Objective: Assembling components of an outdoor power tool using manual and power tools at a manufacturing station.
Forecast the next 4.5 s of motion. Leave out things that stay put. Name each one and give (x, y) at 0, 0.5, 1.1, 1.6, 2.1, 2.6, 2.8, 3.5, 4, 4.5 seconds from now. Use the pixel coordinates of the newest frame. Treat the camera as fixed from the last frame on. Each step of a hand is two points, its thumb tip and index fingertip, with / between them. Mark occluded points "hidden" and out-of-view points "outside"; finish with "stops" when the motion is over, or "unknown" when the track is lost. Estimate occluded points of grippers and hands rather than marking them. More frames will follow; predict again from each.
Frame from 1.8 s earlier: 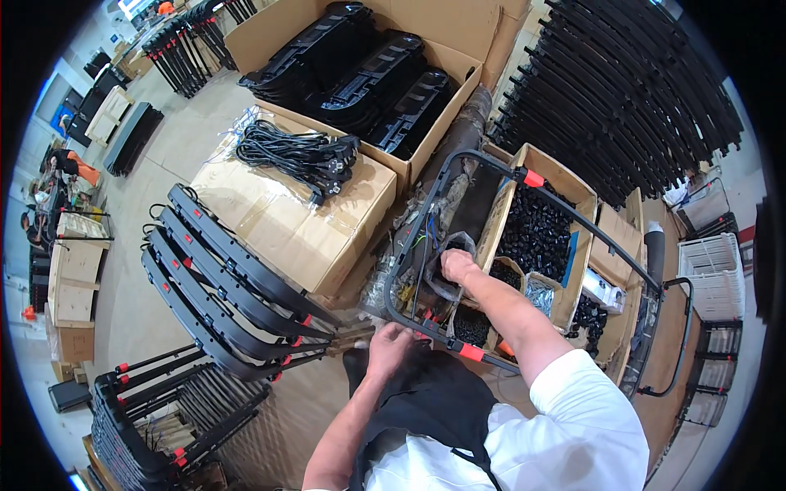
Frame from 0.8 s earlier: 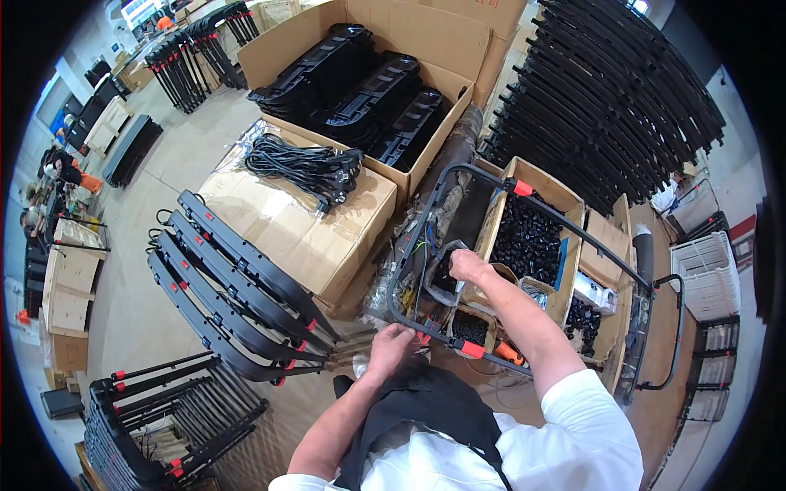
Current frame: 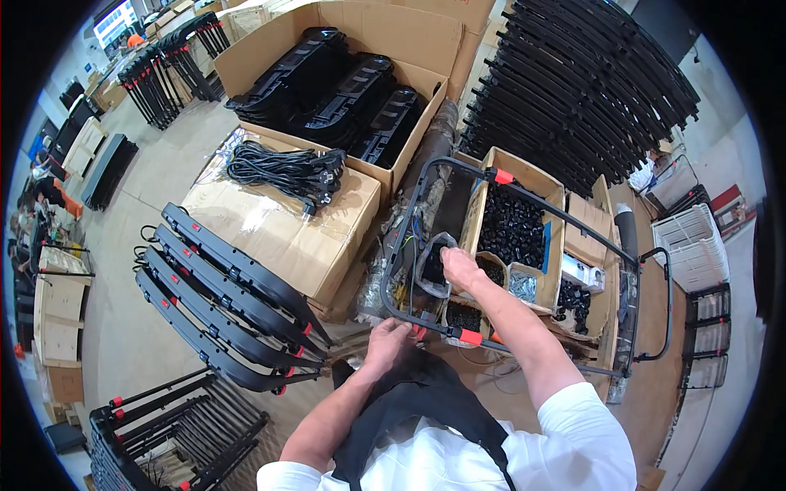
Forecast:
black cable with colored wire ends: (410, 277) (408, 276) (405, 284) (406, 276) (411, 281) (415, 285) (422, 284) (420, 289) (424, 293) (427, 294)
left hand: (409, 324)/(410, 328) (407, 325)/(409, 329) (403, 325)/(406, 329) (401, 326)/(404, 329) (399, 326)/(398, 330) (402, 328)/(403, 338) (399, 339)/(397, 345) (391, 346)/(393, 342) stops
right hand: (447, 264)/(446, 260) (445, 294)/(446, 284) (402, 267)/(405, 261) (440, 305)/(437, 300) (416, 335)/(412, 337) (408, 334)/(399, 331) (415, 341)/(411, 332) (404, 335)/(404, 328) (398, 338)/(392, 332) (396, 338)/(392, 333)

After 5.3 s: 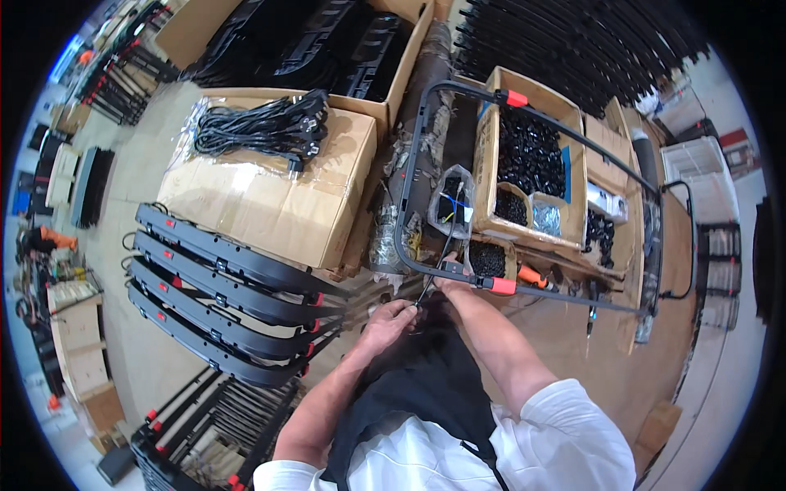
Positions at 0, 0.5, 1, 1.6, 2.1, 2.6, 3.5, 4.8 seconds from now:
red-handled pliers: (451, 263) (456, 323) (441, 317) (440, 319) (441, 328) (432, 324) (429, 308) (430, 267)
black cable with colored wire ends: (445, 245) (443, 245) (442, 237) (435, 241) (428, 241) (438, 228) (453, 220) (448, 206)
left hand: (416, 310)/(418, 313) (423, 296)/(429, 300) (421, 290)/(423, 293) (418, 290)/(412, 284) (413, 277)/(412, 282) (432, 238)/(414, 230) (442, 234)/(428, 233) (435, 242)/(420, 246)
right hand: (437, 270)/(448, 259) (446, 334)/(451, 329) (444, 336)/(452, 302) (442, 333)/(447, 296) (440, 342)/(455, 296) (425, 339)/(439, 297) (411, 327)/(436, 291) (429, 281)/(432, 281)

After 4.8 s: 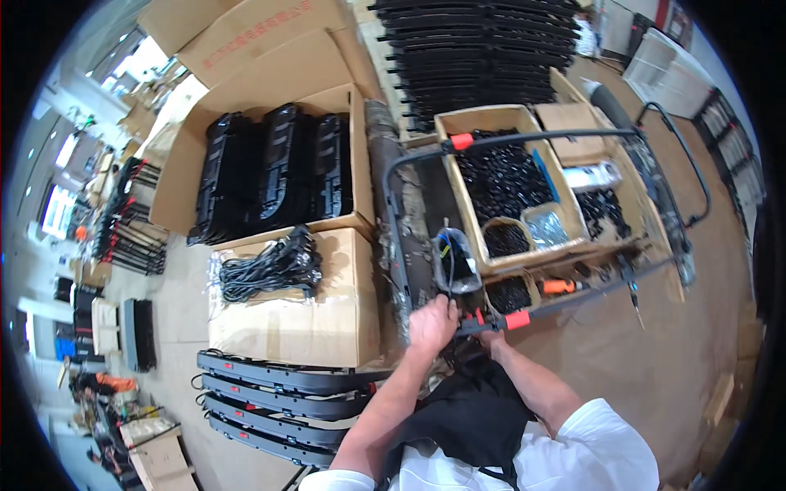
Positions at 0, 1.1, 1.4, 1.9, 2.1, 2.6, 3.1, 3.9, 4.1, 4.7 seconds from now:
black vented plastic cover: hidden (284, 147) (408, 217) (436, 246) (435, 245) (427, 235) stops
orange pneumatic screwdriver: (559, 286) (559, 286) (559, 286) (559, 286) (559, 286) (559, 286) (559, 286) (566, 288) (562, 282) (602, 310)
black cable with colored wire ends: (451, 270) (462, 254) hidden hidden hidden hidden hidden hidden hidden hidden
left hand: (459, 301)/(448, 309) (271, 180)/(273, 192) (401, 290)/(399, 284) (428, 311)/(411, 296) (430, 310)/(413, 295) (417, 304)/(398, 291) (519, 306)/(527, 298) (518, 297)/(507, 300) (517, 299)/(508, 307) (526, 292)/(526, 299)
right hand: (478, 329)/(482, 327) (546, 245)/(541, 238) (444, 250)/(449, 247) (457, 271)/(463, 270) (457, 270)/(462, 269) (500, 263)/(498, 259) (610, 331)/(602, 338) (543, 286)/(539, 294) (546, 282)/(544, 294) (589, 312)/(584, 306)

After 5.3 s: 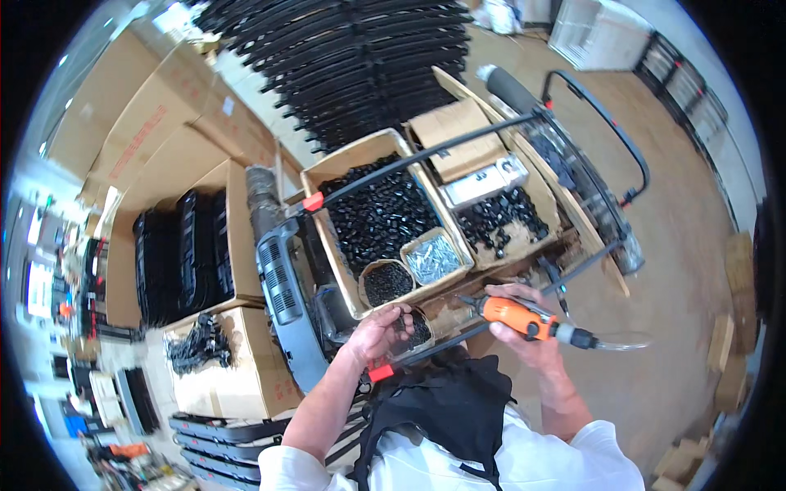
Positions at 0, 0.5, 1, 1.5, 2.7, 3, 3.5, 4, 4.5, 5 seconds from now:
orange pneumatic screwdriver: (519, 319) (423, 306) (374, 315) (286, 311) (255, 302) (256, 303) (257, 300) stops
handful of small black screws: (398, 325) (382, 337) (359, 339) (327, 334) hidden hidden hidden hidden hidden hidden
left hand: (399, 309)/(410, 312) (368, 323)/(373, 322) (342, 327)/(351, 325) (312, 330)/(320, 322) (279, 333)/(286, 335) (300, 328)/(289, 320) (282, 340)/(285, 335) (312, 358)/(314, 357) stops
right hand: (497, 330)/(510, 293) (415, 323)/(408, 290) (377, 332)/(365, 299) (290, 326)/(284, 292) (261, 318)/(255, 295) stops

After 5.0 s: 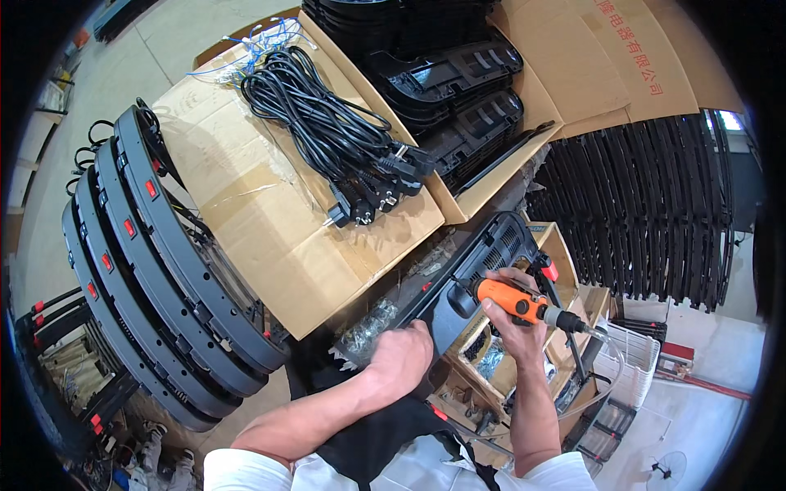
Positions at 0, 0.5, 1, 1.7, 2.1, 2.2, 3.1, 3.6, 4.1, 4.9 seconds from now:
orange pneumatic screwdriver: (513, 302) (507, 296) (529, 377) (485, 445) (478, 455) (474, 456) (457, 437) (450, 430) (461, 445) (431, 415)
handful of small black screws: hidden hidden hidden (409, 416) (407, 413) (405, 415) hidden hidden (395, 400) hidden
left hand: (416, 343)/(412, 339) (417, 359)/(426, 366) (429, 375)/(432, 374) (413, 392)/(420, 398) (411, 395)/(421, 398) (409, 397)/(419, 401) (392, 401)/(401, 405) (396, 390)/(403, 396) (399, 378)/(405, 385) (394, 389)/(404, 394)
right hand: (487, 304)/(503, 276) (482, 299)/(491, 274) (506, 379)/(529, 348) (465, 449)/(485, 430) (456, 457)/(478, 440) (451, 457)/(474, 440) (435, 436)/(450, 417) (430, 433)/(441, 414) (436, 447)/(455, 426) (409, 420)/(416, 398)

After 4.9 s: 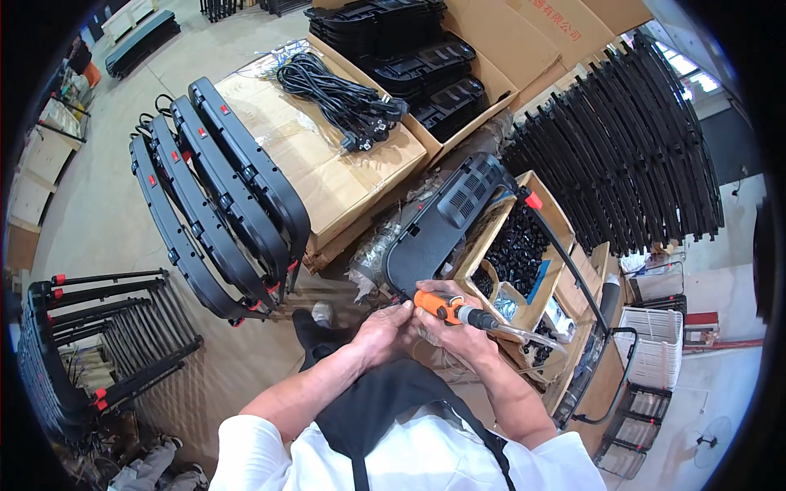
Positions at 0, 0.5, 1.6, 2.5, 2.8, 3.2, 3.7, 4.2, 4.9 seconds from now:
orange pneumatic screwdriver: (442, 307) (451, 304) (470, 263) (444, 249) (484, 257) (557, 253) (573, 198) (550, 183) (561, 182)
handful of small black screws: hidden hidden hidden hidden (395, 280) (479, 252) (497, 257) (493, 242) (496, 212)
left hand: (406, 305)/(416, 310) (397, 299)/(404, 306) (413, 265)/(423, 271) (399, 277)/(407, 281) (400, 253)/(410, 265) (479, 226)/(489, 235) (499, 237)/(505, 248) (494, 225)/(499, 231) (495, 195)/(502, 201)
right hand: (422, 314)/(425, 290) (427, 310)/(436, 279) (444, 264)/(459, 237) (420, 254)/(428, 233) (457, 261)/(472, 232) (536, 254)/(548, 230) (560, 195)/(566, 184) (538, 183)/(540, 174) (548, 180)/(552, 167)

